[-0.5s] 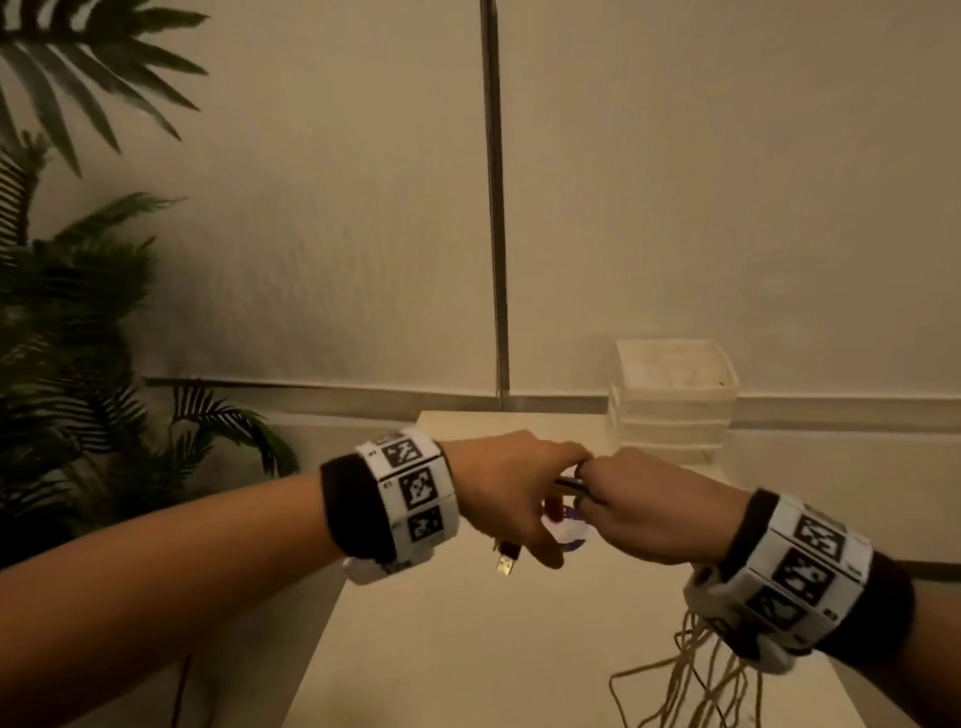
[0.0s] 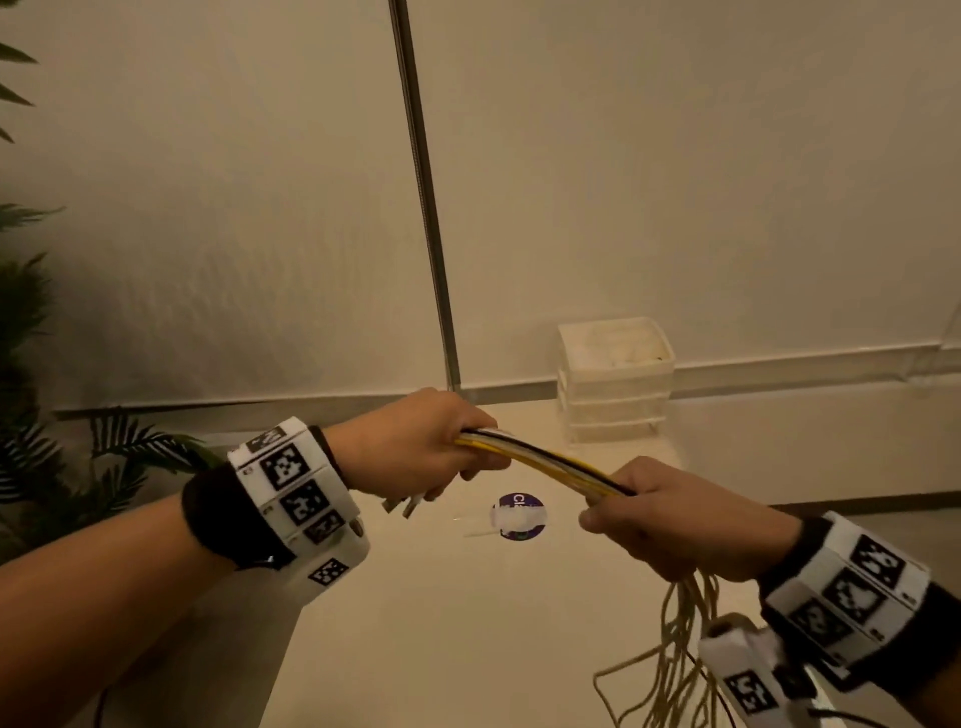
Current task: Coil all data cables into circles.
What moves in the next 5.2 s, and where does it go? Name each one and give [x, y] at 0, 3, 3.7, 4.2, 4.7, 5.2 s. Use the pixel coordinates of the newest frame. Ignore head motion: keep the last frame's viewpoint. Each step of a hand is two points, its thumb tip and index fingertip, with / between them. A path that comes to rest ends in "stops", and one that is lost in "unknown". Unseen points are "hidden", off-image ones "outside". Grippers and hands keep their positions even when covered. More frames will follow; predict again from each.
bundle of white, yellow and black data cables: [563, 470] [586, 462] [574, 458] [577, 442] [571, 443] [555, 443]
left hand: [511, 453]/[477, 469] [568, 438]/[560, 435] [550, 442]/[563, 447] [597, 437]/[532, 409] [539, 427]/[526, 414] [518, 434]/[516, 423]
right hand: [580, 523]/[632, 541] [597, 433]/[578, 437] [575, 430]/[566, 420] [586, 427]/[579, 423] [567, 445]/[568, 420] [552, 432]/[555, 417]

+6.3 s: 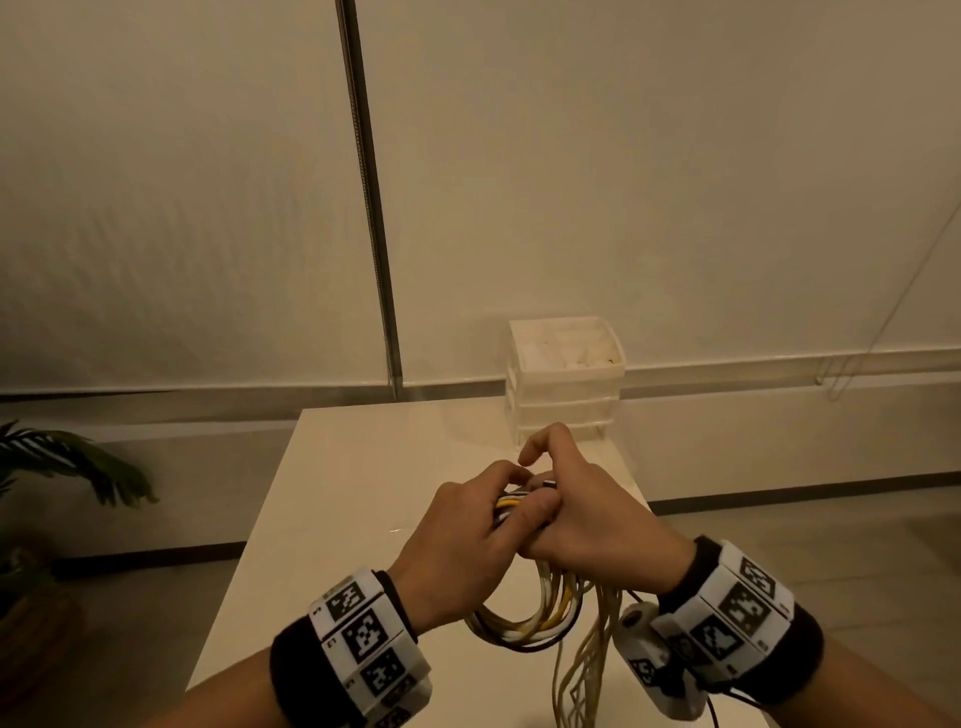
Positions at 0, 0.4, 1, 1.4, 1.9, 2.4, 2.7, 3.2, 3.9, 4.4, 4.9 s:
bundle of white, yellow and black data cables: [535, 582] [519, 580] [522, 469] [541, 467] [523, 545] [515, 549] [525, 511] [546, 529] [466, 703] [445, 594] [482, 495]
left hand: [553, 489]/[546, 481] [559, 497]/[514, 453] [615, 592]/[552, 487] [568, 532]/[562, 461] [548, 553]/[559, 517] [523, 540]/[527, 484] [529, 518]/[514, 434] [513, 526]/[525, 509] [444, 657]/[450, 645] [431, 580]/[423, 522] [444, 438]/[443, 444]
right hand: [504, 538]/[517, 465] [500, 539]/[492, 450] [541, 455]/[531, 444] [544, 452]/[549, 441] [548, 537]/[513, 460] [515, 545]/[467, 421] [529, 494]/[495, 393] [539, 509]/[540, 497] [453, 651]/[446, 644] [469, 534]/[470, 530] [482, 483]/[490, 449]

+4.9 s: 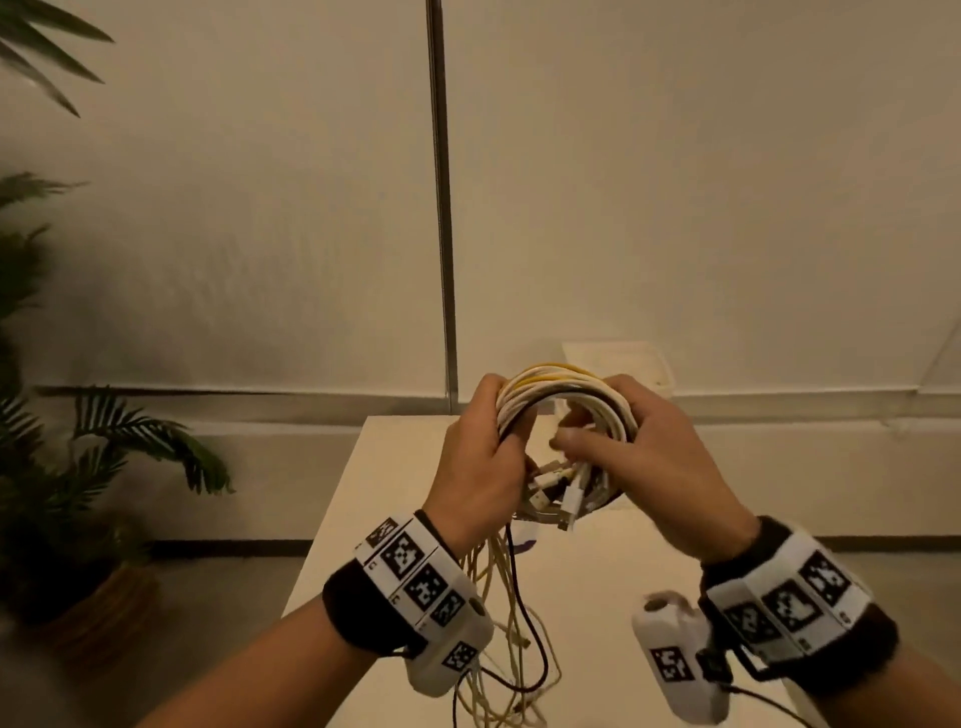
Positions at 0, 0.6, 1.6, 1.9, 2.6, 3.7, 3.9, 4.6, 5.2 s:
bundle of white, yellow and black data cables: [562, 446] [606, 409] [631, 345] [646, 324] [622, 357] [607, 401] [600, 400] [593, 413] [593, 471]
left hand: [532, 405]/[531, 408] [594, 428]/[585, 419] [612, 499]/[584, 500] [590, 543]/[575, 553] [667, 404]/[591, 279] [589, 388]/[572, 356] [628, 401]/[557, 349] [588, 411]/[554, 353] [593, 463]/[601, 365]
right hand: [563, 435]/[570, 409] [634, 379]/[620, 357] [685, 325]/[687, 288] [706, 304]/[713, 271] [656, 330]/[656, 301] [644, 387]/[650, 354] [632, 386]/[638, 353] [621, 412]/[630, 377] [593, 453]/[578, 420]

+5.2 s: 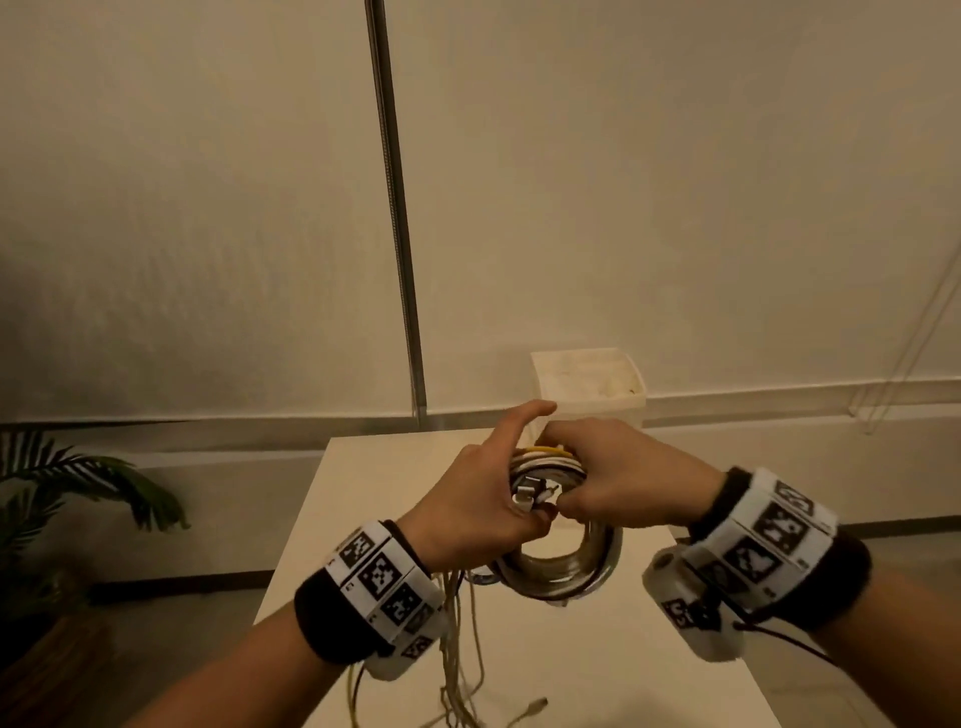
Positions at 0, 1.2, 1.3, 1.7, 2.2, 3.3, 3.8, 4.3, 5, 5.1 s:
bundle of white, yellow and black data cables: [556, 525] [546, 519] [541, 517] [562, 543] [543, 518] [547, 495] [548, 476] [539, 454] [554, 465] [555, 462]
left hand: [555, 515]/[559, 400] [537, 514]/[532, 481] [526, 504]/[524, 476] [540, 520]/[549, 469] [528, 528]/[520, 475] [533, 454]/[536, 436] [530, 490]/[519, 452] [438, 427]/[524, 438] [468, 437]/[524, 439] [475, 450]/[525, 440]
right hand: [554, 503]/[537, 462] [575, 500]/[560, 475] [556, 520]/[546, 465] [529, 543]/[497, 444] [545, 494]/[517, 451] [556, 502]/[561, 400] [572, 450]/[565, 421] [574, 448]/[578, 427] [588, 456]/[585, 430] [590, 455]/[588, 429]

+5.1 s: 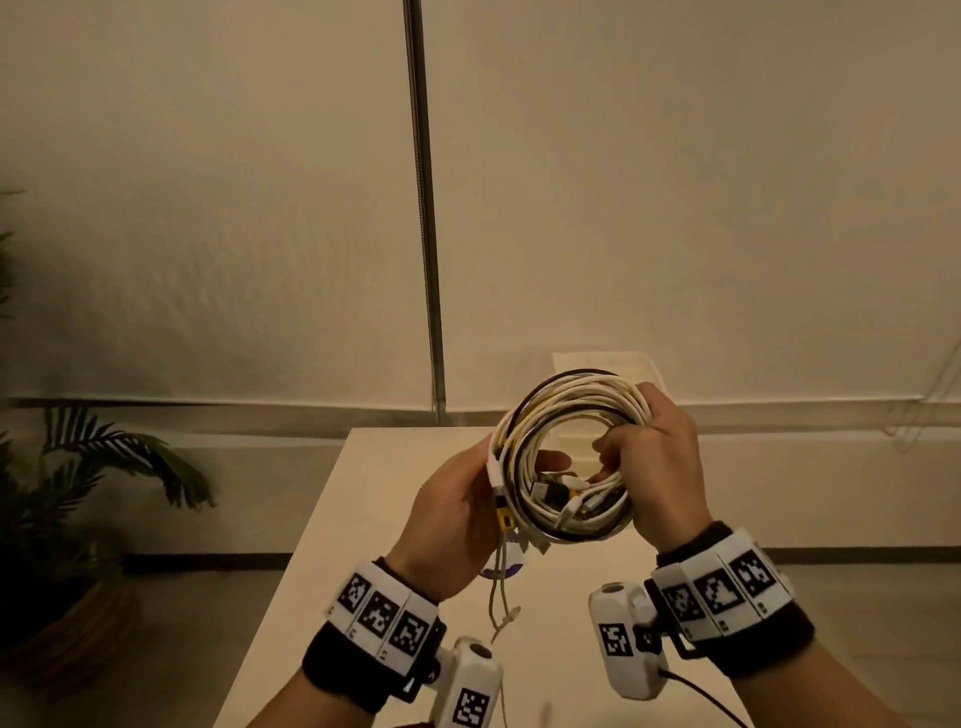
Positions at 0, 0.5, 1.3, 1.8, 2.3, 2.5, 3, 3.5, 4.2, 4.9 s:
bundle of white, yellow and black data cables: [569, 456] [562, 457] [569, 453] [550, 465] [563, 527] [554, 559] [548, 530] [564, 456] [550, 479] [520, 482]
left hand: [491, 440]/[541, 433] [533, 452]/[548, 439] [611, 517]/[511, 422] [549, 448]/[501, 374] [566, 484]/[558, 419] [582, 545]/[561, 438] [591, 440]/[545, 372] [511, 427]/[526, 418] [556, 444]/[527, 406] [563, 465]/[556, 411]
right hand: [605, 452]/[603, 426] [597, 442]/[592, 417] [603, 465]/[599, 429] [569, 507]/[586, 430] [546, 483]/[527, 412] [533, 537]/[508, 436] [534, 497]/[513, 445] [561, 433]/[566, 409] [560, 472]/[577, 429] [540, 513]/[529, 405]

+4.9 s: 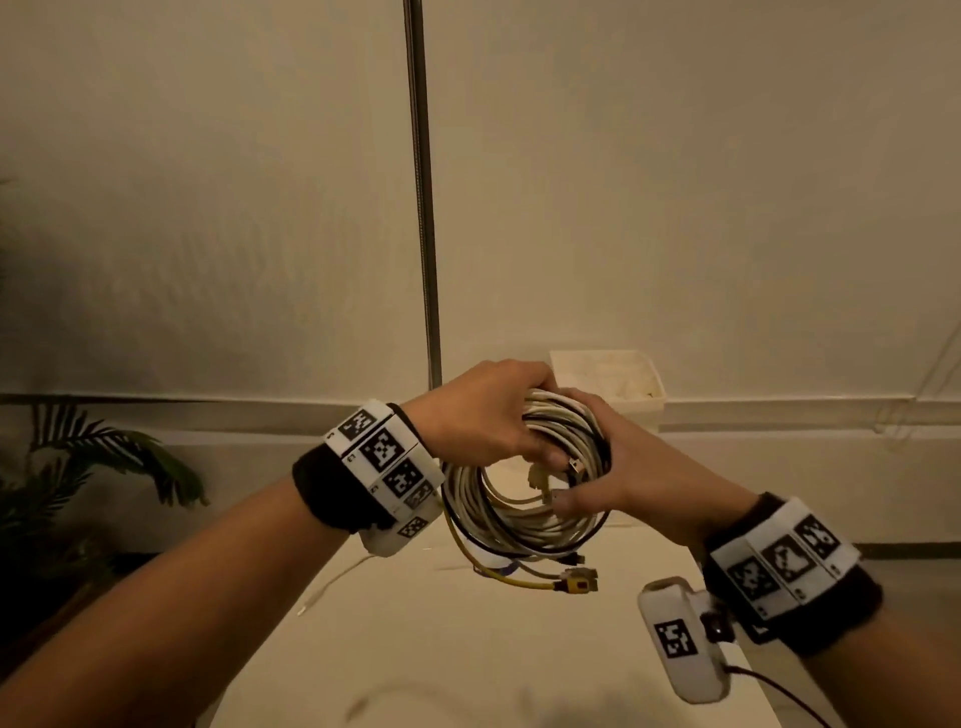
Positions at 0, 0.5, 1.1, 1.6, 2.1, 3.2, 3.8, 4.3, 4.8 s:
bundle of white, yellow and black data cables: [527, 480] [545, 497] [573, 459] [557, 432] [553, 483] [549, 519] [543, 528] [551, 546] [572, 454]
left hand: [570, 463]/[562, 408] [553, 462]/[556, 366] [562, 485]/[554, 446] [539, 444]/[539, 427] [562, 485]/[509, 389] [534, 475]/[523, 437] [548, 480]/[527, 421] [534, 515]/[546, 441] [480, 436]/[532, 441]
right hand: [548, 512]/[536, 402] [561, 497]/[538, 396] [595, 449]/[586, 384] [569, 451]/[598, 396] [564, 498]/[582, 442] [535, 496]/[526, 448] [510, 466]/[496, 425] [555, 503]/[535, 487] [600, 431]/[589, 421]

